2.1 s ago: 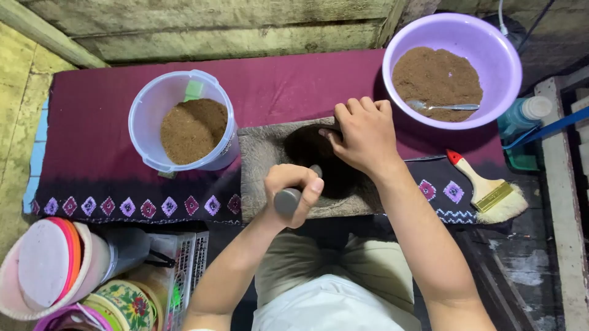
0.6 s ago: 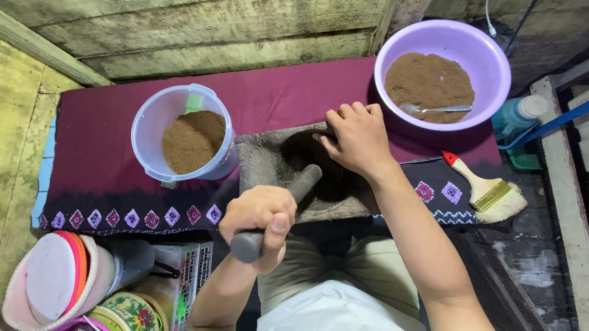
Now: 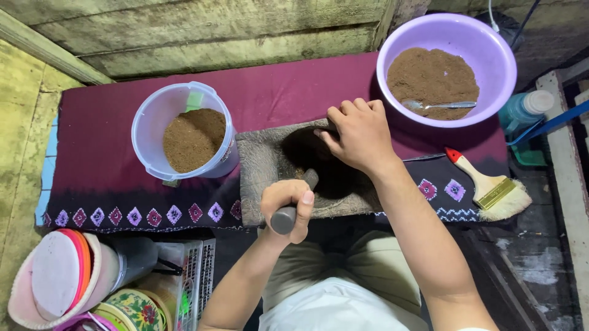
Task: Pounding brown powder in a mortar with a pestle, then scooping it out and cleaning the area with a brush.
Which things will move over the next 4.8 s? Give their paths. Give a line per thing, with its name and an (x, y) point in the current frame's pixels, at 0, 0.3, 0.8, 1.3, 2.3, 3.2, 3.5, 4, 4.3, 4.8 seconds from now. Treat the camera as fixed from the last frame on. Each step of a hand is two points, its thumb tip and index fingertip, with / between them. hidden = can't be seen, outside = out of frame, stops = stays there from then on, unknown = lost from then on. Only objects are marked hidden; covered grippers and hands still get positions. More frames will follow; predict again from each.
gray cylindrical pestle: (296, 199) (278, 201) (289, 184) (273, 180) (286, 180) (276, 201) (290, 186) (268, 195) (291, 187) (290, 196)
left hand: (307, 189)/(305, 216) (278, 197)/(273, 228) (304, 167)/(302, 191) (287, 170)/(274, 205) (310, 169)/(300, 198) (285, 197)/(272, 234) (306, 168)/(300, 197) (270, 193)/(266, 222) (316, 164)/(310, 191) (314, 173)/(310, 199)
right hand: (323, 135)/(334, 122) (324, 138)/(333, 126) (325, 138)/(334, 125) (318, 120)/(334, 123) (318, 122)/(333, 119) (318, 125)/(335, 122) stops

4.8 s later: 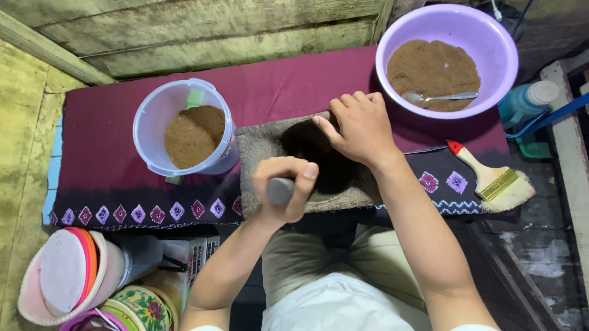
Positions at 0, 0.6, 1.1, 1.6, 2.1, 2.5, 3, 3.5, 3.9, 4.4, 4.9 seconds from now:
gray cylindrical pestle: (288, 185) (298, 168) (280, 170) (292, 179) (300, 188) (294, 196) (280, 186) (298, 192) (295, 186) (295, 182) (287, 166)
left hand: (312, 161)/(308, 188) (322, 144)/(319, 169) (288, 155)/(281, 195) (307, 157)/(300, 188) (327, 168)/(318, 191) (320, 174)/(315, 201) (301, 171)/(294, 199) (323, 178)/(315, 204) (322, 169)/(313, 195) (322, 161)/(312, 189) (315, 149)/(304, 172)

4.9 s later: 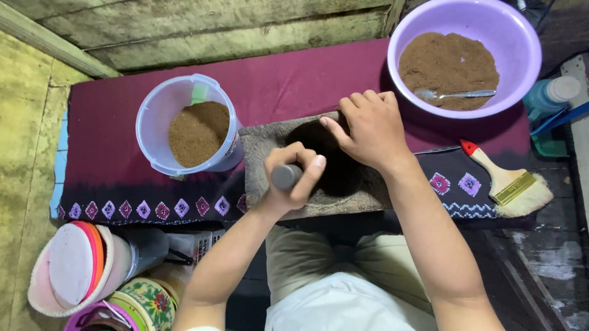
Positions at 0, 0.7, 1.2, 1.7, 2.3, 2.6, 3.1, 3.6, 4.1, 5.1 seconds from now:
gray cylindrical pestle: (293, 173) (277, 197) (297, 180) (271, 177) (290, 181) (293, 198) (301, 205) (308, 174) (306, 191) (298, 213)
left hand: (322, 155)/(310, 178) (290, 184)/(278, 223) (319, 160)/(309, 187) (284, 148)/(277, 184) (298, 162)/(292, 192) (312, 194)/(290, 222) (320, 192)/(305, 216) (337, 153)/(325, 175) (327, 174)/(324, 197) (311, 214)/(285, 232)

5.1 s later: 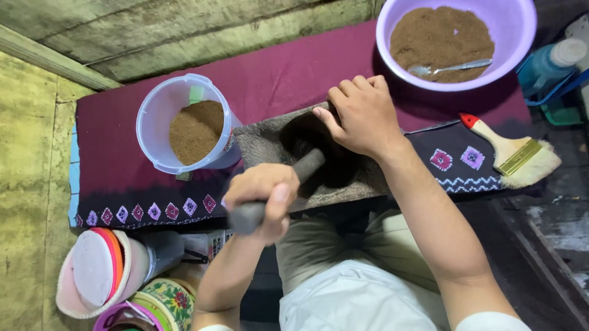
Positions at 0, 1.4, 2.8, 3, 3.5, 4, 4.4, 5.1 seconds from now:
gray cylindrical pestle: (281, 187) (303, 177) (301, 199) (300, 179) (299, 181) (288, 160) (294, 173) (298, 152)
left hand: (291, 185)/(273, 208) (321, 167)/(317, 192) (311, 215)/(304, 240) (306, 191)/(306, 216) (309, 166)/(311, 188) (289, 142)/(288, 171) (301, 152)/(298, 182) (314, 127)/(310, 158)

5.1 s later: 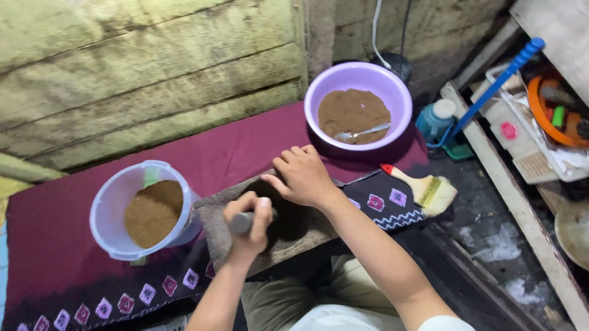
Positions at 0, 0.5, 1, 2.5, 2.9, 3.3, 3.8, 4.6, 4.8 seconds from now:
gray cylindrical pestle: (255, 219) (238, 217) (255, 214) (254, 214) (263, 225) (249, 222) stops
left hand: (265, 196)/(266, 222) (253, 188)/(254, 220) (264, 190)/(265, 219) (257, 189)/(261, 217) (271, 206)/(273, 230) (256, 219)/(253, 243) (258, 205)/(261, 230) (268, 197)/(261, 218) (260, 211)/(261, 231)

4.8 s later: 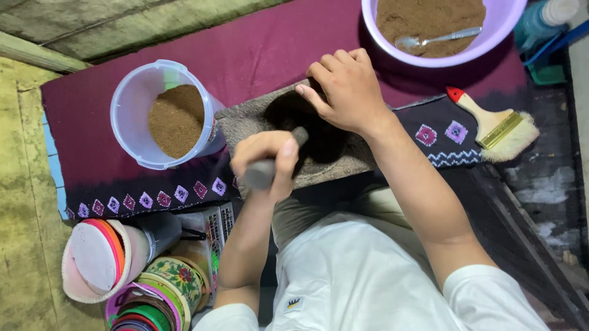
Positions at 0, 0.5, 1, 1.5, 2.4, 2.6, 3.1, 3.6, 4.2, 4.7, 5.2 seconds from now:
gray cylindrical pestle: (279, 155) (265, 145) (267, 171) (285, 143) (283, 93) (286, 97) (284, 95) (256, 70) (277, 54) (292, 56) (295, 51)
metal spoon: (408, 106) (408, 106) (408, 106) (408, 106) (404, 106) (403, 107) (416, 102) (460, 79) (323, 107) (312, 118) (298, 89)
left hand: (290, 142)/(290, 164) (278, 126)/(271, 149) (268, 165)/(270, 190) (310, 120)/(299, 142) (316, 77)/(304, 94) (313, 78)/(303, 96) (318, 94)/(302, 98) (288, 46)/(274, 70) (289, 13)/(277, 19) (292, 24)/(291, 23) (289, 15)/(292, 14)
right hand: (298, 87)/(317, 79) (297, 94)/(318, 89) (298, 90)/(319, 83) (300, 84)/(311, 76) (428, 115)/(424, 106) (428, 112)/(425, 107) (437, 111)/(436, 111) (490, 99)/(496, 109) (330, 99)/(331, 101) (323, 114)/(310, 115) (294, 79)/(285, 79)

